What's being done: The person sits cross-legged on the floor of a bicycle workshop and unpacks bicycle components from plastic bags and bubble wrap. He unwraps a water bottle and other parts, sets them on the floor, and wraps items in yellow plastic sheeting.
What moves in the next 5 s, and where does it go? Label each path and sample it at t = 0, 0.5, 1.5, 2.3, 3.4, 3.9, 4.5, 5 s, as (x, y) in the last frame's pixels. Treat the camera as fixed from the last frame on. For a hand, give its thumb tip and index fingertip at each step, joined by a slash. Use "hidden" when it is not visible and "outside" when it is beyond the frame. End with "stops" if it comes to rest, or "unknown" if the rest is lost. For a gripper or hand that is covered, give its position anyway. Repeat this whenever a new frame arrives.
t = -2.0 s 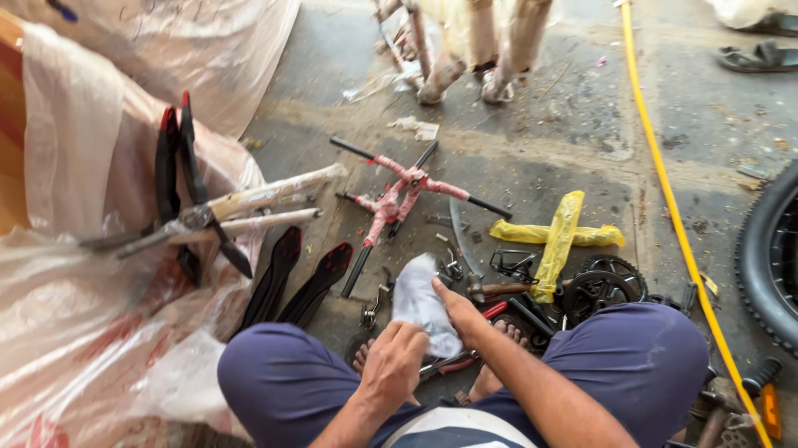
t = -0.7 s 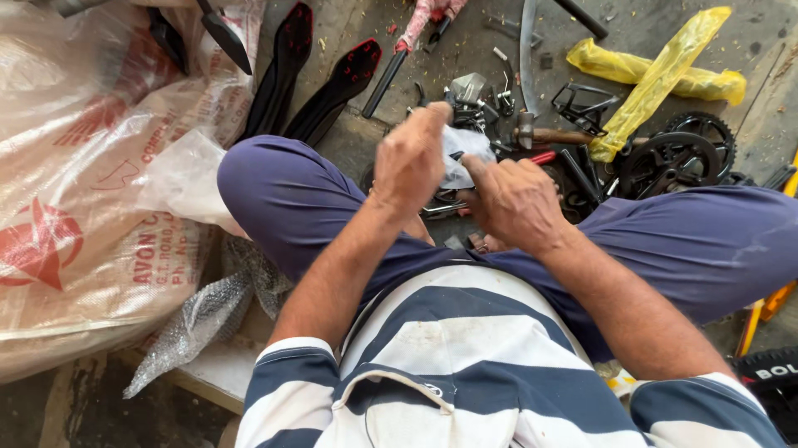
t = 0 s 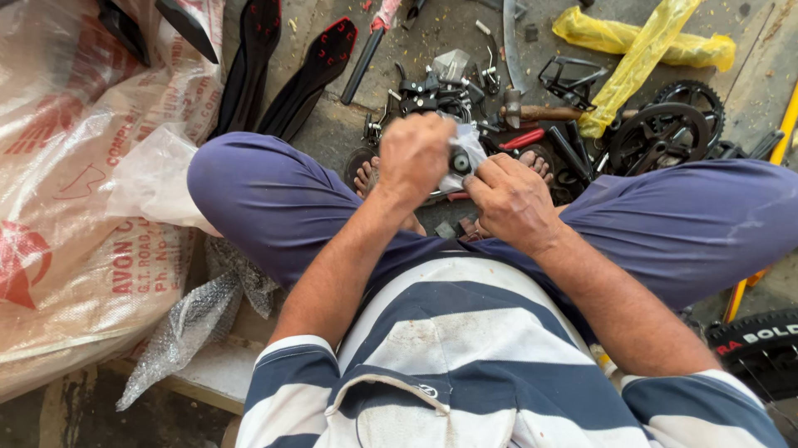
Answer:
translucent water bottle: (459, 156) (457, 159) (465, 111) (529, 94) (469, 155) (454, 167) (306, 81) (425, 141)
black bottle cap: (460, 161) (474, 161) (514, 141) (616, 93) (507, 114) (468, 117) (299, 39) (404, 76)
clear plastic bag: (461, 152) (461, 162) (452, 98) (417, 145) (435, 159) stops
black bottle cage: hidden hidden hidden hidden hidden hidden (452, 149) (582, 69)
left hand: (444, 133)/(442, 132) (444, 133)/(432, 132) (407, 78)/(410, 74) (358, 108)/(345, 105) (462, 202)/(472, 134) (460, 207)/(456, 138) (311, 71)/(299, 56) (439, 167)/(439, 116)
right hand: (478, 200)/(472, 189) (489, 192)/(484, 173) (484, 162)/(502, 125) (584, 97)/(603, 78) (491, 146)/(510, 90) (471, 153)/(487, 106) (462, 185)/(479, 147) (499, 125)/(529, 61)

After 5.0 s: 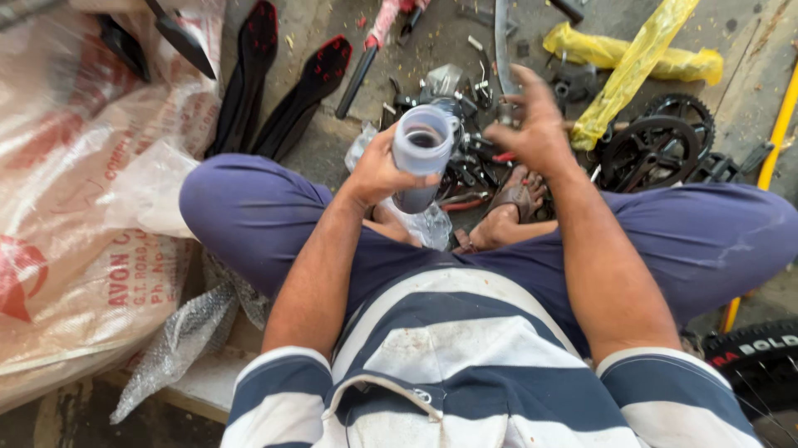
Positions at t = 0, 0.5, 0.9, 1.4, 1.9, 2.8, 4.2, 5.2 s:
translucent water bottle: (420, 156) (410, 130) (454, 159) (501, 135) (501, 124) (414, 151) (333, 226) (337, 238)
black bottle cap: (399, 93) (505, 130) (492, 193) (551, 162) (553, 166) (474, 225) (498, 184) (455, 217)
clear plastic bag: (405, 205) (405, 205) (405, 205) (405, 205) (401, 160) (336, 140) (276, 258) (182, 287)
left hand: (434, 181)/(434, 131) (436, 152)/(420, 115) (470, 182)/(462, 137) (455, 152)/(440, 113) (406, 200)/(409, 197) (399, 194)/(399, 179) (298, 210)/(285, 176) (323, 219)/(315, 179)
right hand: (494, 139)/(522, 77) (482, 159)/(497, 106) (483, 231)/(474, 169) (533, 191)/(538, 140) (533, 190)/(545, 140) (490, 249)/(452, 212) (488, 217)/(489, 164) (449, 256)/(414, 218)

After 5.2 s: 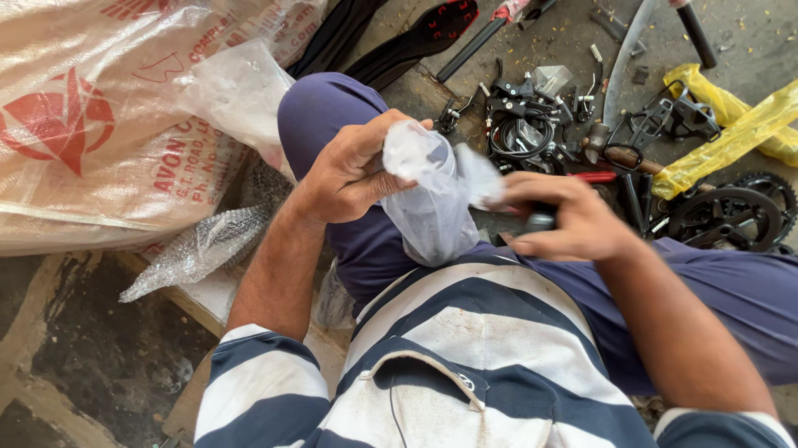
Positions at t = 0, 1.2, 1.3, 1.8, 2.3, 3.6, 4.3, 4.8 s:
translucent water bottle: (426, 199) (483, 210) (489, 208) (487, 217) (494, 222) (493, 244) (481, 243) (490, 243)
black bottle cap: (539, 218) (594, 237) (571, 248) (559, 240) (538, 219) (551, 239) (535, 245) (549, 249)
clear plastic bag: (436, 189) (512, 222) (506, 224) (480, 210) (488, 221) hidden hidden hidden
left hand: (419, 176)/(428, 133) (493, 222)/(477, 192) (499, 226)/(487, 190) (489, 196)/(477, 192) (508, 250)/(500, 163) (529, 289)/(543, 224) (529, 295)/(543, 229) (529, 295)/(543, 231)
right hand: (520, 253)/(493, 206) (544, 260)/(534, 196) (532, 262)/(515, 206) (513, 244)/(535, 215) (526, 167)/(523, 176) (539, 283)/(553, 216) (514, 282)/(551, 217) (515, 278)/(550, 234)

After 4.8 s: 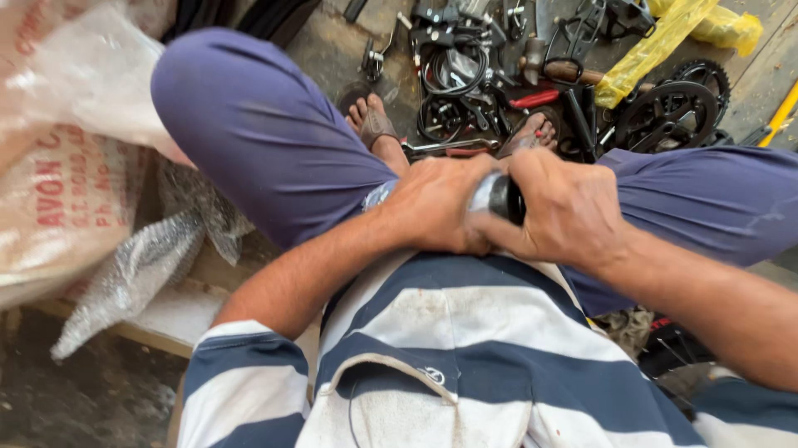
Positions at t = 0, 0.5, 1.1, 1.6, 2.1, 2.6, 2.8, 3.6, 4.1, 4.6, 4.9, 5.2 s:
translucent water bottle: (443, 199) (437, 204) (434, 191) (447, 181) (344, 80) outside stops
black bottle cap: (506, 199) (511, 215) (510, 179) (516, 166) (376, 44) outside stops
black bottle cage: (580, 27) (580, 27) (580, 27) (580, 27) (580, 27) (580, 27) (582, 30) outside outside outside outside outside
black bottle cage: (627, 15) (627, 15) (627, 15) (627, 15) (627, 15) (627, 15) (627, 15) (627, 15) (602, 8) outside outside outside
yellow plastic sleeve: (651, 50) (651, 50) (651, 50) (651, 50) (651, 50) (651, 50) (651, 50) (651, 50) (651, 50) (651, 50) (651, 50) (695, 3)
black kickstand: (651, 50) (651, 50) (651, 50) (651, 50) (651, 50) (651, 50) (651, 50) (651, 50) (651, 50) (651, 50) (651, 50) (695, 3)
left hand: (494, 240)/(498, 169) (480, 241)/(484, 179) (498, 214)/(485, 160) (517, 195)/(495, 135) unknown
right hand: (477, 228)/(505, 173) (476, 243)/(497, 187) (473, 182)/(500, 150) (511, 152)/(523, 124) (478, 150)/(495, 130) (488, 97)/(512, 83) (535, 70)/(574, 39) (480, 21)/outside (594, 46)/(592, 27) outside outside (607, 54)/(657, 53)

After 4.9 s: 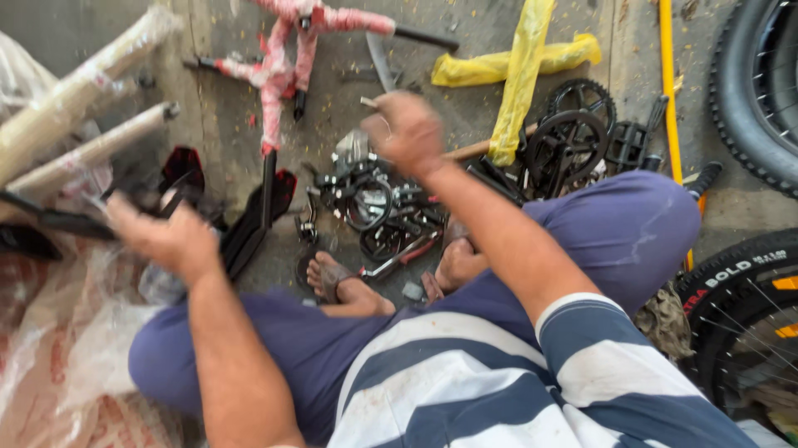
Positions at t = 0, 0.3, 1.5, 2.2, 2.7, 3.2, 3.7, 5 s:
black bottle cage: (156, 203) (161, 230) hidden (214, 156) stops
black bottle cage: (181, 199) (194, 227) hidden hidden hidden hidden hidden (170, 192)
yellow plastic sleeve: (521, 75) (526, 47) (208, 261) (251, 200) outside outside (182, 409) (317, 335)
black kickstand: (521, 75) (526, 47) (208, 261) (258, 207) (286, 261) (258, 204) (263, 435) (339, 323)
left hand: (166, 198)/(113, 188) (190, 237)/(130, 228) (65, 195)/(87, 126) outside outside (93, 171)/(138, 152) (291, 300)/(303, 283) (366, 316)/(343, 299)
right hand: (369, 122)/(378, 105) (487, 111)/(526, 89) (410, 167)/(351, 194) (357, 243)/(352, 238) (356, 273)/(338, 269) (336, 239)/(339, 251) (360, 249)/(344, 261) (369, 280)/(372, 291)

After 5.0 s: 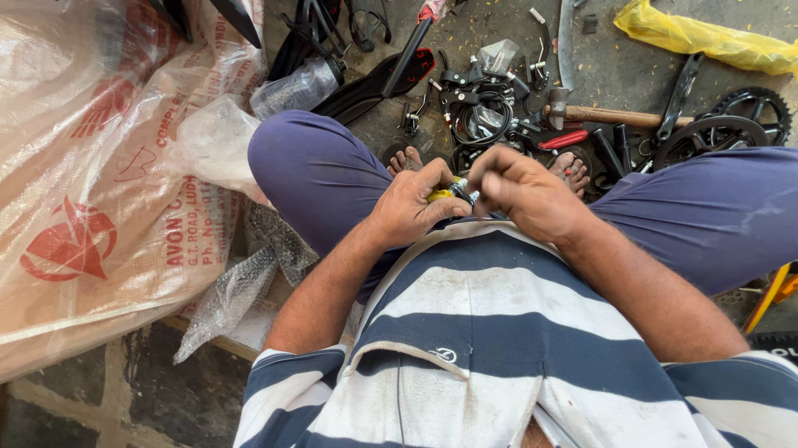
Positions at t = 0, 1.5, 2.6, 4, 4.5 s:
yellow plastic sleeve: (440, 195) (498, 192) (528, 183) (508, 140) (556, 149)
black kickstand: (459, 197) (508, 217) (550, 207) (542, 179) (518, 178)
left hand: (467, 210)/(446, 189) (523, 208)/(498, 186) (552, 197)/(523, 175) (529, 175)/(554, 158) (590, 123)/(579, 98)
right hand: (477, 183)/(472, 195) (534, 191)/(520, 193) (567, 189)/(556, 179) (557, 170)/(540, 159) (571, 150)/(554, 169)

